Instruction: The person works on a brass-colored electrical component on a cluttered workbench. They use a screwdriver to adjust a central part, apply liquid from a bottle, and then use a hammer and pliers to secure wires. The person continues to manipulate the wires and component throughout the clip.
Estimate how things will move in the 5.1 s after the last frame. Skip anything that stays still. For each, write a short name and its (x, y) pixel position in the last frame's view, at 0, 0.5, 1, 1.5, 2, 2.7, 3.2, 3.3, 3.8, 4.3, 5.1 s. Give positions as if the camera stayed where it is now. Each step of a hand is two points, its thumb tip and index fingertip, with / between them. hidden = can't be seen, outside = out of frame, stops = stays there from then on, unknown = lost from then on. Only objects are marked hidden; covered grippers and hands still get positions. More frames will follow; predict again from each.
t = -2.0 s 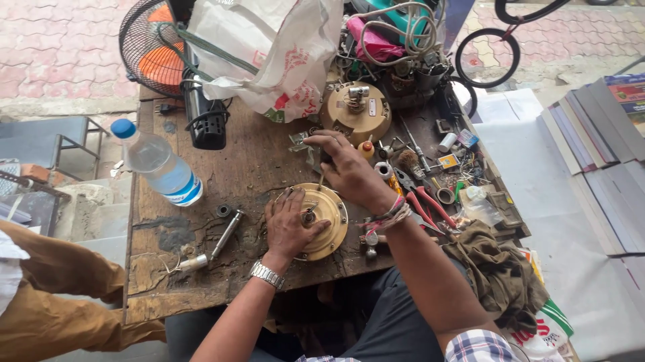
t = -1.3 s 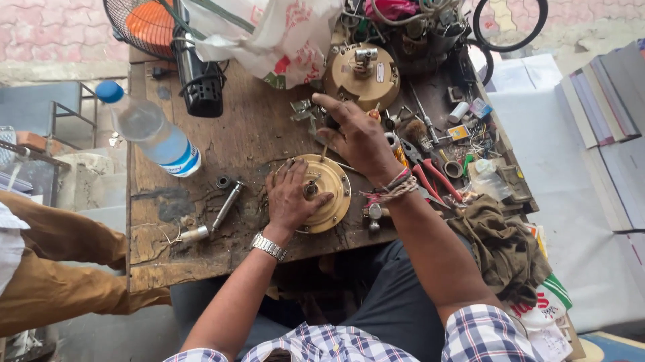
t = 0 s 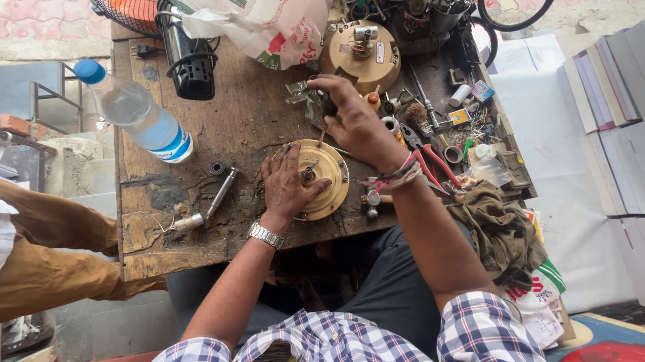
round brass-colored fan motor housing: (309, 179) (303, 188) (289, 160) (293, 171) (290, 158) (291, 156) (291, 153) stops
black-handled screwdriver: (326, 122) (317, 131) (294, 92) (332, 99) (332, 110) (327, 110) (319, 109) (320, 111) (321, 104) stops
left hand: (329, 185)/(297, 144) (323, 187)/(289, 144) (309, 163)/(274, 122) (304, 211)/(276, 157) (327, 176)/(278, 137) (327, 177)/(283, 136) (325, 171)/(284, 137) (325, 173)/(282, 135) (326, 169)/(280, 125) stops
right hand: (319, 120)/(310, 83) (308, 122)/(300, 77) (284, 81)/(288, 33) (322, 97)/(340, 58) (327, 106)/(337, 69) (318, 109)/(329, 67) (311, 105)/(311, 68) (310, 112)/(307, 74) (311, 99)/(320, 60) (309, 107)/(317, 61) (316, 105)/(315, 68)

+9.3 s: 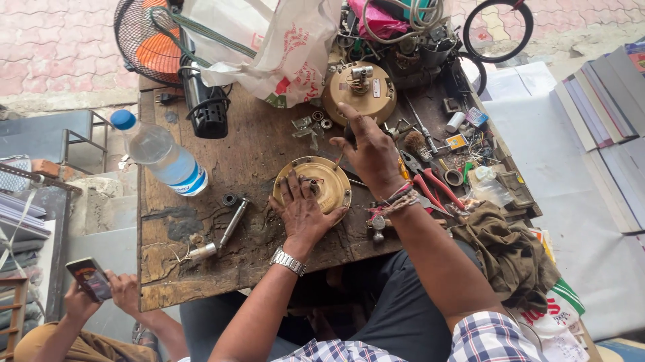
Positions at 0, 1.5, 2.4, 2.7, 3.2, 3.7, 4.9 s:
left hand: (348, 210)/(302, 170) (347, 209)/(303, 175) (311, 188)/(309, 178) (324, 190)/(301, 177) (327, 196)/(304, 177) stops
right hand: (333, 142)/(344, 105) (350, 141)/(348, 109) (354, 144)/(357, 108) (349, 145)/(360, 110) (341, 146)/(355, 112) (343, 146)/(356, 112) (339, 147)/(361, 106)

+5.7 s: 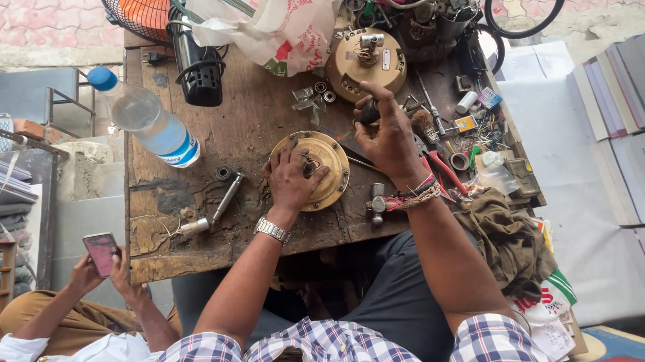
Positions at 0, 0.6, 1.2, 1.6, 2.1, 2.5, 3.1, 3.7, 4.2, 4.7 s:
right hand: (357, 123)/(366, 83) (352, 129)/(358, 88) (343, 126)/(344, 78) (344, 121)/(356, 75) (349, 122)/(350, 83) (344, 120)/(349, 79) (348, 126)/(348, 87) (342, 123)/(350, 81) (345, 125)/(353, 82) (340, 128)/(349, 83)

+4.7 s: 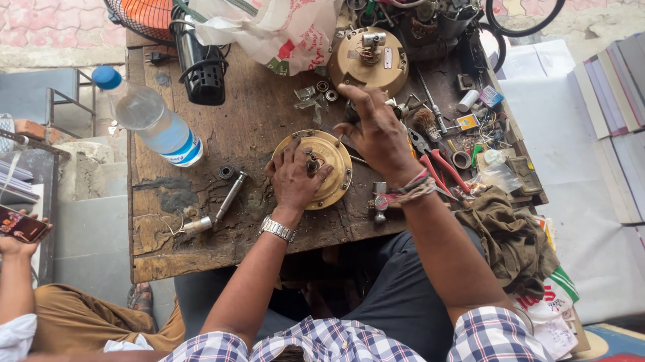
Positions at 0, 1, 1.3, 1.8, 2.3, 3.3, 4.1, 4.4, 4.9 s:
black-handled screwdriver: (349, 124) (351, 120) (355, 121) (356, 117) (345, 124) (369, 113) (345, 118) (350, 117) (373, 114)
left hand: (334, 170)/(307, 147) (333, 171)/(308, 148) (333, 172)/(307, 150) (330, 172)/(307, 152) (332, 170)/(310, 138) (327, 174)/(312, 140) (331, 169)/(313, 139) (332, 169)/(313, 141) (328, 175)/(293, 147)
right hand: (338, 129)/(346, 84) (340, 118)/(358, 79) (359, 128)/(349, 98) (345, 116)/(360, 80) (338, 121)/(332, 125) (377, 76)/(364, 92) (341, 84)/(332, 90) (354, 69)/(341, 78) (377, 72)/(370, 85)

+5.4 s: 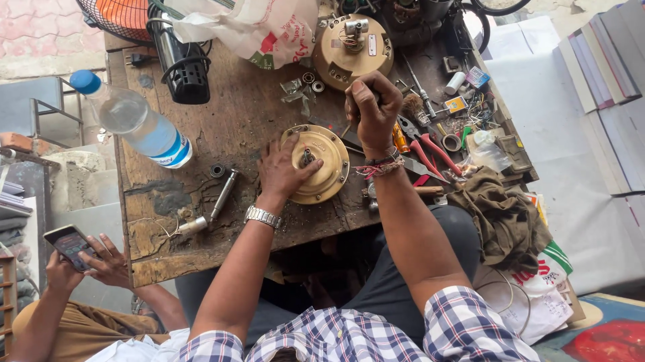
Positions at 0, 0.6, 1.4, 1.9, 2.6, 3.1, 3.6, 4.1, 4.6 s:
black-handled screwdriver: (355, 117) (347, 121) (346, 106) (348, 111) (360, 114) (360, 124) (358, 125) (351, 126) (358, 121)
left hand: (322, 166)/(297, 136) (323, 168)/(302, 138) (324, 168)/(301, 135) (325, 169)/(303, 135) (321, 170)/(280, 124) (323, 158)/(292, 136) stops
right hand: (359, 83)/(353, 95) (351, 95)/(345, 112) (365, 72)/(345, 84) (347, 86)/(336, 92) (370, 72)/(365, 84) (365, 93)/(360, 103) (359, 100)/(354, 107) (354, 103)/(340, 114) (363, 86)/(355, 91)

